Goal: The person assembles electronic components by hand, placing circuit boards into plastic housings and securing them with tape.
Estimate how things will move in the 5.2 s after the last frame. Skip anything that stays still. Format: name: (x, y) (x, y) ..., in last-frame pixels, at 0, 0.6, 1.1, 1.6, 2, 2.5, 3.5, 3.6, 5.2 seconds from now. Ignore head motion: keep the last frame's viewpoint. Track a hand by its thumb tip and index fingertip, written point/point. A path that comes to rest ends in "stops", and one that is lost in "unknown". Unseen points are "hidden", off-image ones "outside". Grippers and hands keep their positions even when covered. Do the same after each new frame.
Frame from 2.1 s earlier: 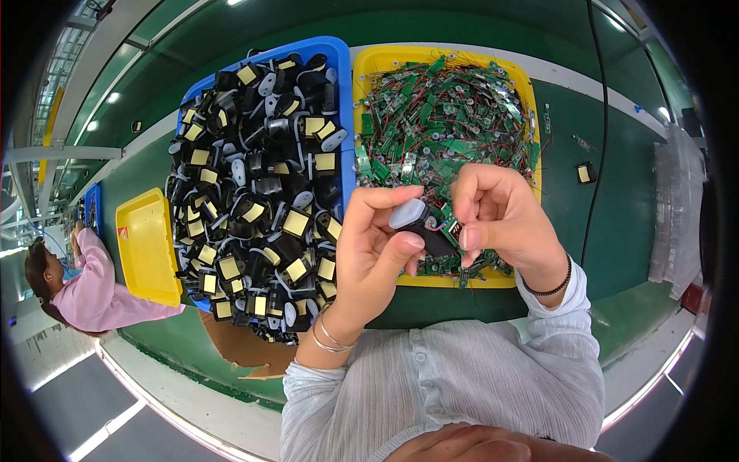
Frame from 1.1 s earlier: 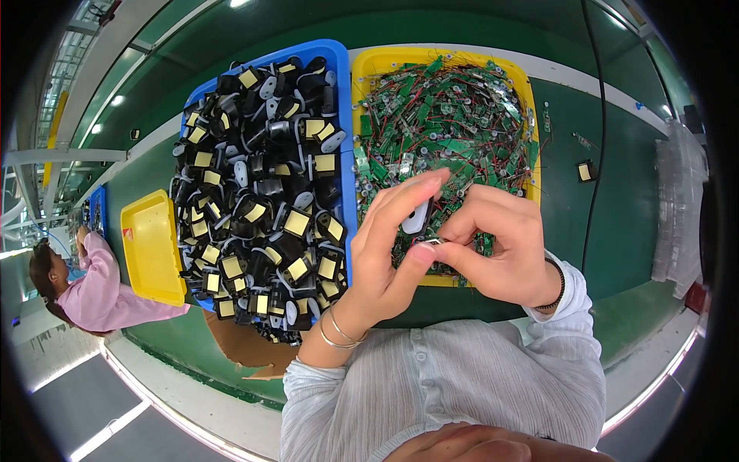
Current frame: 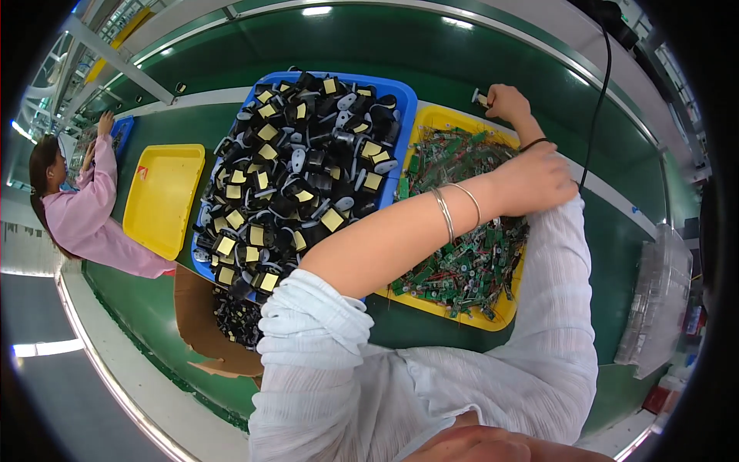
black plastic housing with grey cap and yellow tape: (482, 99) (467, 95) stops
black plastic housing with grey cap and yellow tape: hidden hidden hidden (366, 229) (456, 213) (466, 243) (472, 241) (474, 242) (445, 245)
left hand: (554, 193)/(570, 183) (506, 418)/(542, 397) (316, 214)/(333, 204) (384, 229)/(361, 225) (462, 235)/(455, 217) (466, 271)/(459, 238) (461, 281)/(468, 252) (461, 282)/(469, 253) (455, 263)/(452, 229)
right hand: (492, 109)/(496, 100) (541, 61)/(540, 57) (536, 231)/(538, 216) (486, 252)/(491, 244) (470, 255)/(477, 241) (478, 255)/(482, 253) (476, 262)/(491, 222) (476, 262)/(491, 219) (476, 277)/(486, 258)

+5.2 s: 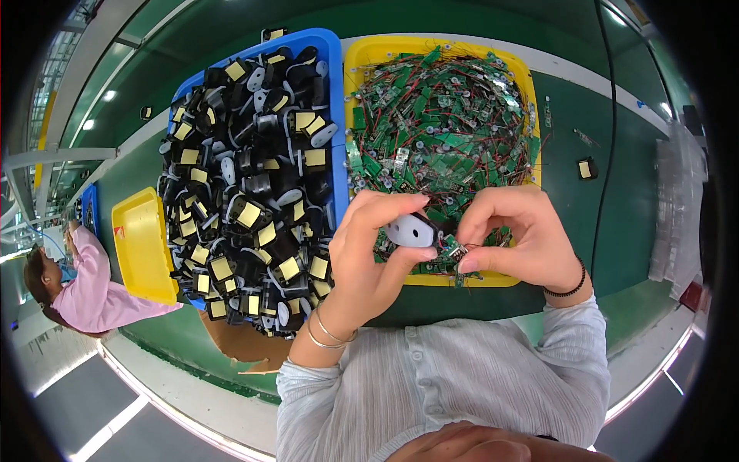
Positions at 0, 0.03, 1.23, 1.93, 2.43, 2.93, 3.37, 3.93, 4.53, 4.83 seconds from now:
black plastic housing with grey cap and yellow tape: (412, 230) (412, 230) (431, 231) (428, 224) (431, 217) (454, 48) (439, 7) (405, 8) stops
black plastic housing with grey cap and yellow tape: hidden hidden hidden hidden hidden hidden hidden (271, 263) (419, 171) (415, 179)
small green circuit board with wires: (453, 248) (453, 251) (453, 237) (444, 241) (443, 232) hidden hidden hidden hidden hidden
small green circuit board with wires: hidden hidden hidden hidden hidden hidden hidden hidden (496, 173) (476, 189)
left hand: (434, 244)/(416, 208) (433, 245)/(415, 207) (440, 249)/(430, 205) (439, 242)/(434, 183) (432, 224)/(438, 186) (379, 251)/(341, 182) (234, 230)/(235, 213) (309, 288)/(258, 263) (424, 198)/(409, 175) (419, 208)/(403, 182)
right hand: (464, 261)/(473, 232) (465, 262)/(475, 235) (464, 245)/(469, 220) (446, 245)/(458, 235) (451, 249)/(451, 233) (471, 63)/(478, 60) (451, 12)/(458, 6) (467, 186)/(471, 166) (506, 180)/(507, 167) (477, 198)/(464, 169)

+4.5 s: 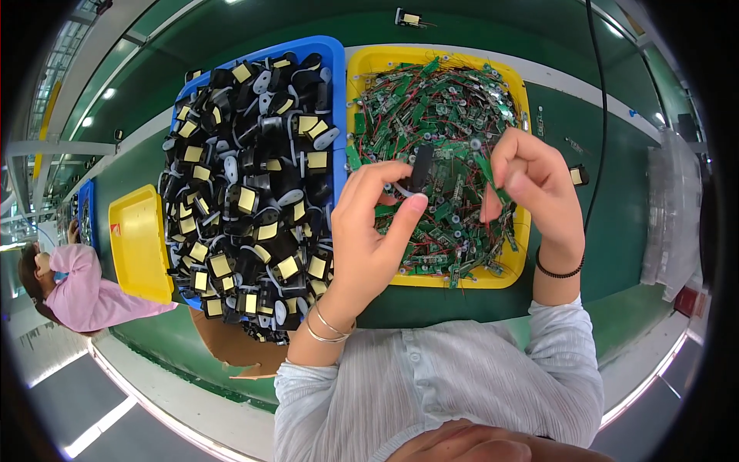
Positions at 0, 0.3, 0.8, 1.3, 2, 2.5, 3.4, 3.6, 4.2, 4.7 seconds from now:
black plastic housing with grey cap and yellow tape: (417, 173) (412, 180) (420, 193) (423, 189) (426, 195) (415, 204) (419, 189) (405, 199) (408, 214) (416, 220)
small green circuit board with wires: (490, 174) (471, 189) (455, 193) (451, 210) (462, 213) (453, 213) (438, 212) (437, 217) (442, 230) (437, 223)
left hand: (421, 198)/(408, 177) (416, 208)/(402, 183) (423, 220)/(409, 195) (432, 226)/(413, 199) (430, 229)/(422, 204) (423, 237)/(424, 214) (416, 218)/(408, 193) (417, 224)/(402, 192) (409, 231)/(391, 189) (414, 234)/(398, 191)
right hand: (498, 180)/(499, 169) (472, 198)/(459, 171) (466, 187)/(443, 182) (443, 219)/(444, 201) (436, 222)/(447, 210) (430, 226)/(438, 207) (439, 221)/(442, 207) (446, 220)/(438, 212) (450, 232)/(451, 222) (447, 232)/(452, 224)

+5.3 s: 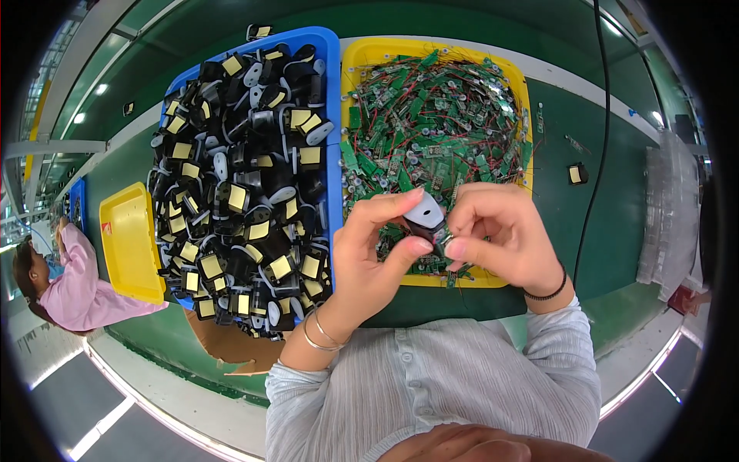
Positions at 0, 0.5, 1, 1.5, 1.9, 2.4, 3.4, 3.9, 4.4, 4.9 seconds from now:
black plastic housing with grey cap and yellow tape: (425, 219) (421, 225) (417, 226) (461, 7) (453, 15) stops
black plastic housing with grey cap and yellow tape: hidden hidden hidden hidden (236, 198) (230, 202) (396, 205) (408, 196) stops
small green circuit board with wires: (443, 239) (432, 252) hidden hidden hidden hidden hidden hidden hidden hidden
small green circuit board with wires: hidden hidden hidden hidden hidden hidden (444, 245) (425, 212) (437, 224) (442, 220)
left hand: (434, 251)/(416, 195) (431, 253)/(423, 205) (429, 252)/(420, 215) (278, 211)/(267, 187) (221, 198)/(216, 186) (229, 213)/(226, 193) (385, 221)/(375, 191) (418, 235)/(399, 202) (419, 232)/(401, 203) (415, 236)/(408, 208)
right hand: (448, 251)/(453, 241) (439, 260)/(449, 251) (436, 252)/(443, 237) (477, 14)/(481, 11) (480, 9)/(492, 4) (505, 138)/(508, 119) (454, 240)/(459, 219) (432, 207)/(431, 197) (428, 233)/(438, 218) (431, 230)/(450, 215)

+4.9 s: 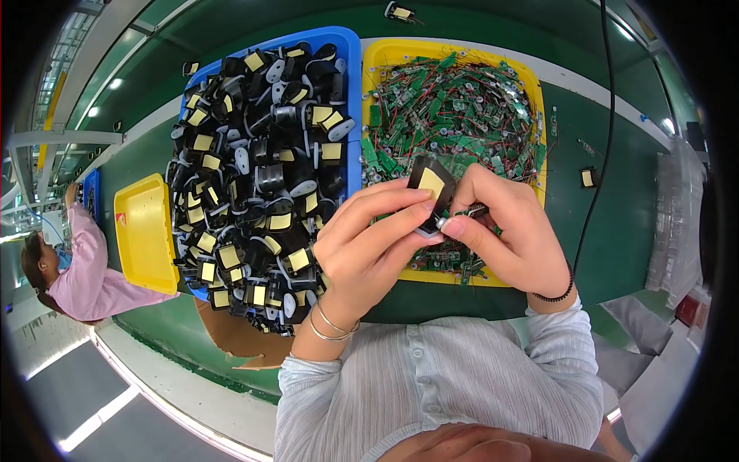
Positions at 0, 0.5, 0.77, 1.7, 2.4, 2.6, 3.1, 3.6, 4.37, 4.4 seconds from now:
black plastic housing with grey cap and yellow tape: (431, 193) (431, 198) (429, 192) (412, 219) (410, 222) (410, 222) (419, 204) (407, 229) (470, 2) (472, 4)
small green circuit board with wires: (460, 215) (450, 217) (454, 207) (444, 215) (435, 224) (437, 229) (429, 226) (422, 241) hidden hidden
left hand: (433, 230)/(428, 203) (431, 229)/(429, 206) (428, 226)/(423, 201) (396, 218)/(405, 178) (402, 222)/(400, 181) (411, 227)/(406, 186) (436, 243)/(426, 163) (419, 242)/(410, 200) (247, 173)/(240, 156) (234, 169)/(228, 155)
right hand: (450, 224)/(468, 211) (448, 223)/(460, 213) (442, 217)/(452, 210) (457, 223)/(460, 209) (445, 229)/(456, 219) (441, 235)/(450, 226) (439, 233)/(453, 227) (432, 256)/(434, 237) (475, 18)/(475, 11) (481, 14)/(481, 8)

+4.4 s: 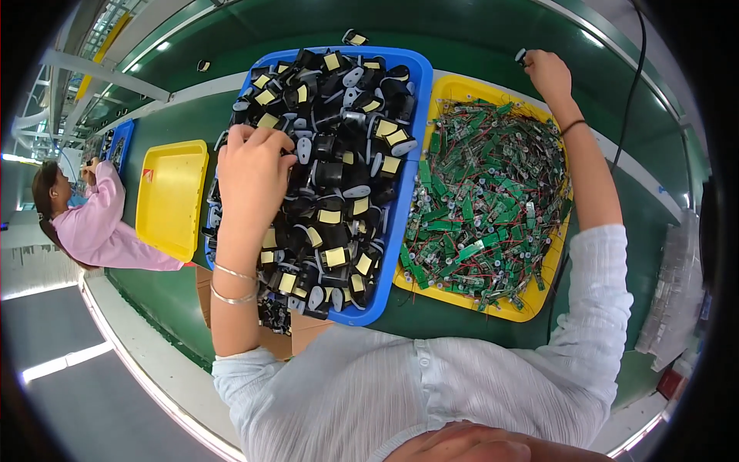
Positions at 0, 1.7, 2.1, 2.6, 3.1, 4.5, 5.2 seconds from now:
black plastic housing with grey cap and yellow tape: (525, 58) (508, 67) stops
black plastic housing with grey cap and yellow tape: hidden (449, 197) (479, 237) (490, 232) (490, 232) (498, 241) (474, 233)
small green circuit board with wires: hidden hidden (507, 240) (512, 244) (512, 250) (516, 250) (501, 256)
left hand: (290, 158)/(288, 143) (445, 197)/(437, 191) (487, 248)/(489, 216) (489, 258)/(485, 234) (487, 264)/(485, 240) (495, 273)/(499, 250) (478, 256)/(475, 211)
right hand: (531, 68)/(532, 62) (512, 229)/(519, 219) (511, 244)/(502, 240) (504, 250)/(506, 249) (498, 257)/(508, 251) (500, 261)/(510, 251) (509, 260)/(507, 250)

